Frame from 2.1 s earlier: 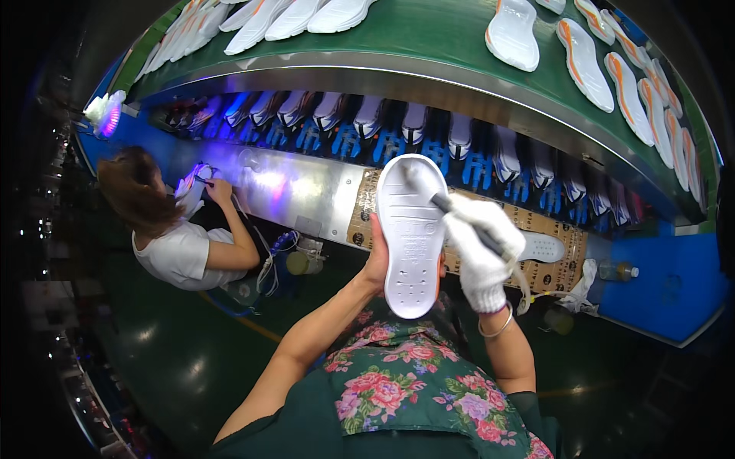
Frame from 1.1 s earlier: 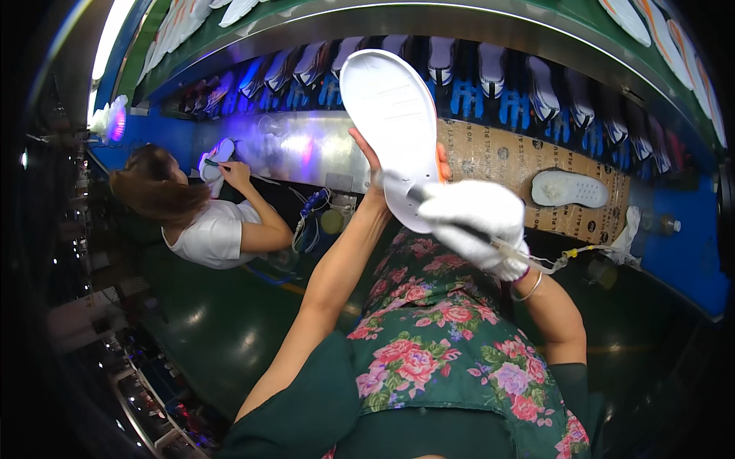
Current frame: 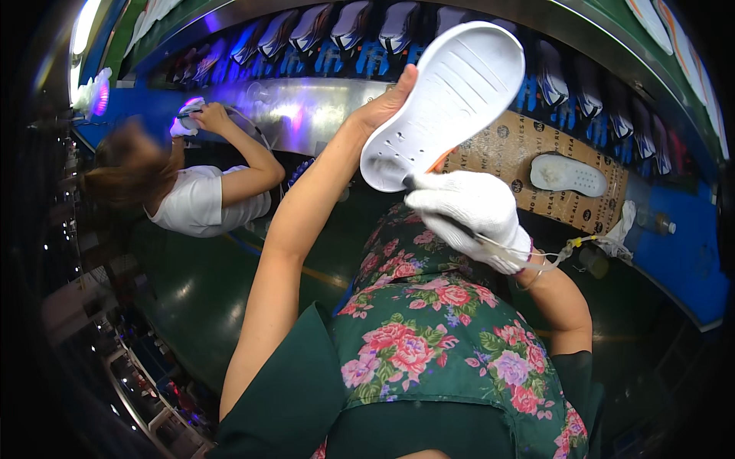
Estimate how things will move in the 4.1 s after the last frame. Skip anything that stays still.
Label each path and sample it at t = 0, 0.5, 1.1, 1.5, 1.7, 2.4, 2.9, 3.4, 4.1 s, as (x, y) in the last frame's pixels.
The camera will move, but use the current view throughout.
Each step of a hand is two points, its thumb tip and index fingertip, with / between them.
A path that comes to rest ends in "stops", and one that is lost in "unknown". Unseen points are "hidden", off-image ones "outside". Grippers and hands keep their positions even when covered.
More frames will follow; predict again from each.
glue brush with tube: (416, 184) (416, 193) (484, 151) (467, 144) (471, 130) (474, 108) (435, 139) (444, 141) (430, 166)
white and orange shoe sole: (442, 106) (444, 124) (446, 136) (426, 123) (437, 122) (449, 124) (434, 90) (410, 88) (445, 70)
left hand: (396, 62)/(460, 87) (453, 76)/(465, 105) (446, 140)/(467, 136) (379, 144)/(440, 106) (382, 127)/(453, 108) (409, 135)/(462, 120) (386, 114)/(459, 99) (365, 103)/(442, 87) (368, 77)/(463, 74)
right hand: (428, 216)/(416, 202) (433, 211)/(426, 195) (496, 160)/(497, 148) (473, 166)/(477, 145) (475, 156)/(481, 140) (478, 142)/(487, 113) (445, 168)/(446, 145) (454, 169)/(452, 149) (441, 194)/(434, 179)

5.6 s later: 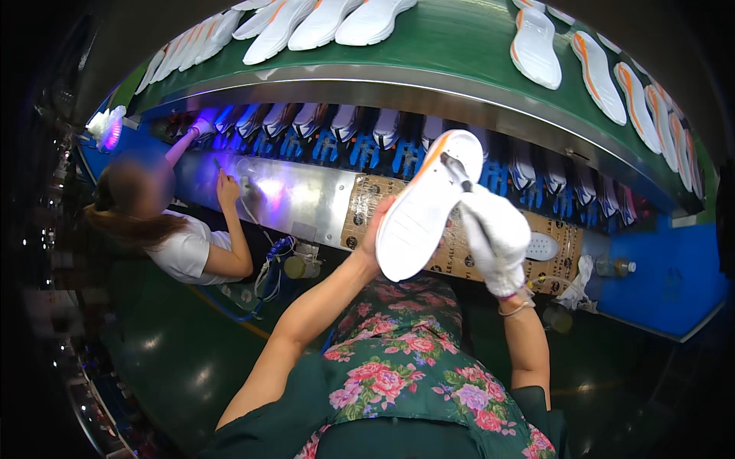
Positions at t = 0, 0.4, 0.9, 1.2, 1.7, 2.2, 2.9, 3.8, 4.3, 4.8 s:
glue brush with tube: (466, 186) (493, 237) (457, 243) (455, 243) (476, 229) (399, 235) (375, 230) (358, 234) (355, 245) (346, 254)
white and orange shoe sole: (427, 204) (410, 143) (449, 65) (463, 35) stops
white and orange shoe sole: (374, 20) (374, 20) (374, 20) (374, 20) (301, 138) (392, 268) (376, 234) (339, 184) (327, 182) (369, 194)
left hand: (393, 195)/(443, 200) (327, 168)/(430, 130) (446, 34)/(482, 45) (374, 56)/(360, 41) (205, 149)/(213, 130) (350, 238)/(402, 245) (343, 211)/(397, 202) (306, 174)/(382, 183) (294, 163)/(363, 168) (352, 157)/(399, 177)
right hand: (467, 210)/(468, 199) (506, 247)/(508, 236) (463, 248)/(464, 240) (464, 246)/(464, 238) (491, 236)/(490, 221) (403, 246)/(406, 233) (385, 248)/(382, 236) (367, 262)/(357, 248) (362, 267)/(352, 254) (359, 283)/(343, 275)

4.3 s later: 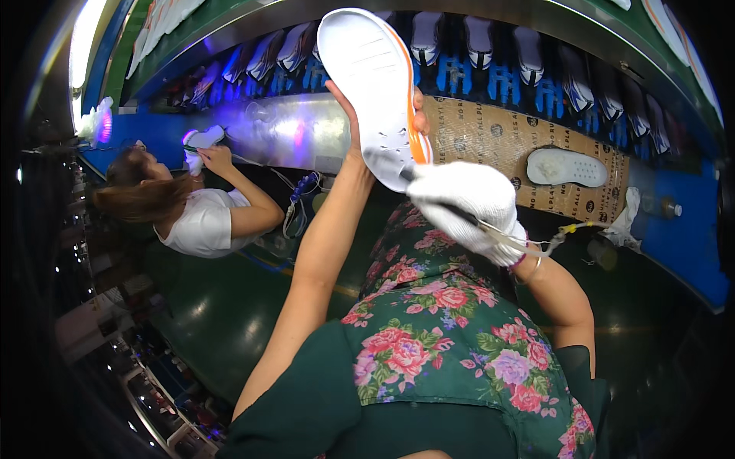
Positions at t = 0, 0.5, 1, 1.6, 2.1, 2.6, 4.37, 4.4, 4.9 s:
glue brush with tube: (413, 179) (398, 189) (406, 187) (449, 139) (439, 137) (407, 117) (419, 167) (417, 168) (397, 196)
white and orange shoe sole: (374, 98) (425, 112) (428, 129) (412, 138) (405, 123) (427, 132) (411, 84) (413, 83) (432, 87)
left hand: (317, 88)/(408, 81) (392, 69)/(450, 91) (427, 102)/(437, 117) (409, 119)/(447, 118) (365, 133)/(428, 106) (393, 145)/(451, 126) (340, 93)/(430, 81) (340, 91)/(430, 80) (356, 87)/(435, 75)
right hand: (423, 205)/(412, 192) (418, 224)/(398, 216) (418, 199)/(411, 192) (457, 151)/(454, 137) (448, 158)/(446, 137) (418, 153)/(412, 124) (428, 194)/(421, 178) (429, 189)/(422, 175) (413, 221)/(401, 209)

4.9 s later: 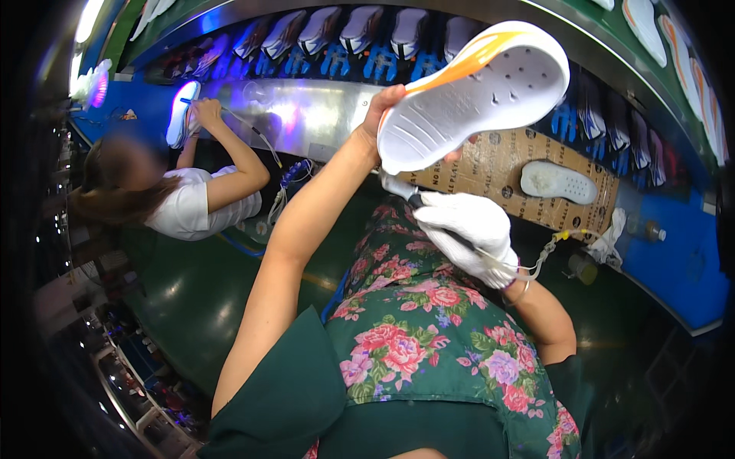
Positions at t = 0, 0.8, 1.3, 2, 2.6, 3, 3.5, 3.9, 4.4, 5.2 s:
glue brush with tube: (418, 201) (460, 185) (504, 171) (481, 181) (488, 187) (484, 184) (466, 171) (470, 173) (448, 157) (478, 173)
white and orange shoe sole: (473, 98) (432, 105) outside outside outside outside stops
white and orange shoe sole: hidden hidden hidden hidden outside outside outside outside outside (157, 3)
left hand: (393, 82)/(470, 84) (376, 99)/(448, 99) outside outside outside outside outside outside outside outside
right hand: (430, 228)/(422, 216) (477, 197)/(475, 183) (517, 180)/(519, 170) (494, 188)/(495, 179) (498, 192)/(501, 183) (496, 189)/(498, 180) (477, 174)/(479, 166) (482, 175)/(486, 168) (462, 171)/(461, 157) (488, 171)/(489, 165)

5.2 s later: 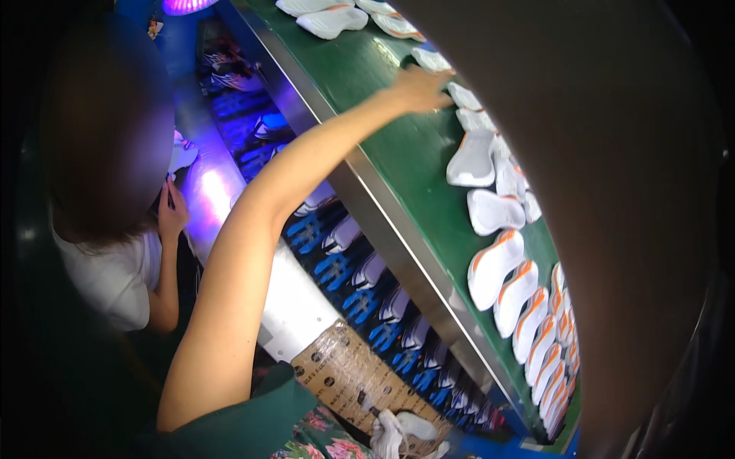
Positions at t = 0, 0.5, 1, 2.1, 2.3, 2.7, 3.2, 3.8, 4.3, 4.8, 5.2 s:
glue brush with tube: (374, 412) (365, 415) (365, 408) (365, 418) (367, 418) (369, 419) (370, 415) (387, 413) (417, 429) (412, 433) (436, 425)
white and orange shoe sole: (516, 298) (516, 298) (516, 298) (516, 298) (516, 298) (498, 312) (461, 205) (482, 241) (364, 409) (373, 429) (391, 425)
white and orange shoe sole: (495, 267) (495, 267) (495, 267) (495, 267) (495, 267) (495, 267) (420, 164) (447, 195) stops
white and orange shoe sole: (472, 160) (451, 145) (394, 104) (410, 155) hidden hidden hidden hidden hidden hidden hidden
white and orange shoe sole: (496, 212) (496, 212) (496, 212) (462, 236) (449, 233) (446, 229) hidden hidden hidden hidden hidden
left hand: (427, 94)/(430, 68) (469, 176)/(477, 166) (419, 123)/(442, 110) (467, 225)/(476, 218) (472, 228)/(476, 215) (503, 308)/(509, 291) (470, 210)/(479, 190) (437, 240)/(444, 230) (363, 336)/(370, 335) (350, 391)/(385, 425) (370, 395)/(402, 398)
right hand: (383, 415)/(384, 410) (372, 418)/(374, 413) (372, 412)/(374, 407) (370, 423)/(371, 417) (373, 422)/(374, 417) (374, 424)/(376, 418) (377, 420)/(379, 414) (396, 419)/(396, 411) (425, 435)/(424, 426) (414, 441)/(419, 433) (424, 434)/(438, 431)

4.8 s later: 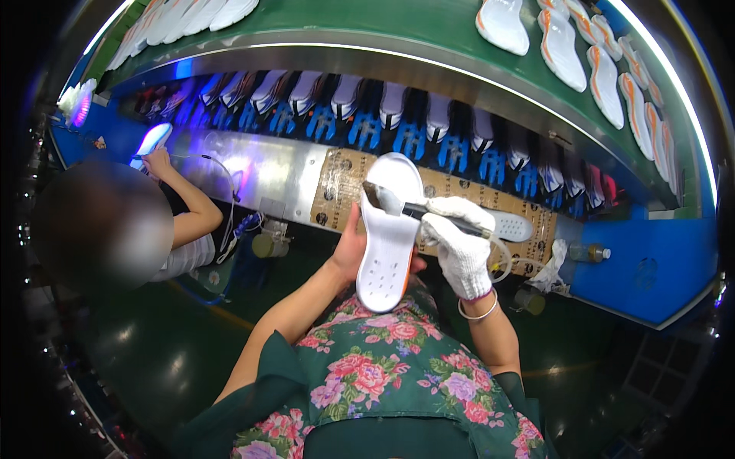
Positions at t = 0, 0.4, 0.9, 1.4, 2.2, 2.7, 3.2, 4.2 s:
glue brush with tube: (418, 211) (418, 176) (403, 185) (360, 231) (357, 216) (334, 238) (333, 232) (396, 152)
white and orange shoe sole: (388, 233) (391, 212) (382, 214) (359, 193) (327, 158) (351, 158) (370, 185) (350, 163)
left hand: (347, 202)/(417, 227) (346, 186)/(410, 180) (333, 189)/(401, 178) (309, 174)/(391, 182) (280, 147)/(359, 148) (310, 125)/(384, 143) (375, 148)/(382, 170) (315, 166)/(374, 149)
right hand: (429, 222)/(430, 208) (419, 199)/(421, 182) (409, 210)/(410, 196) (371, 258)/(362, 241) (365, 247)/(356, 232) (347, 268)/(332, 256) (350, 254)/(338, 242) (409, 160)/(408, 143)

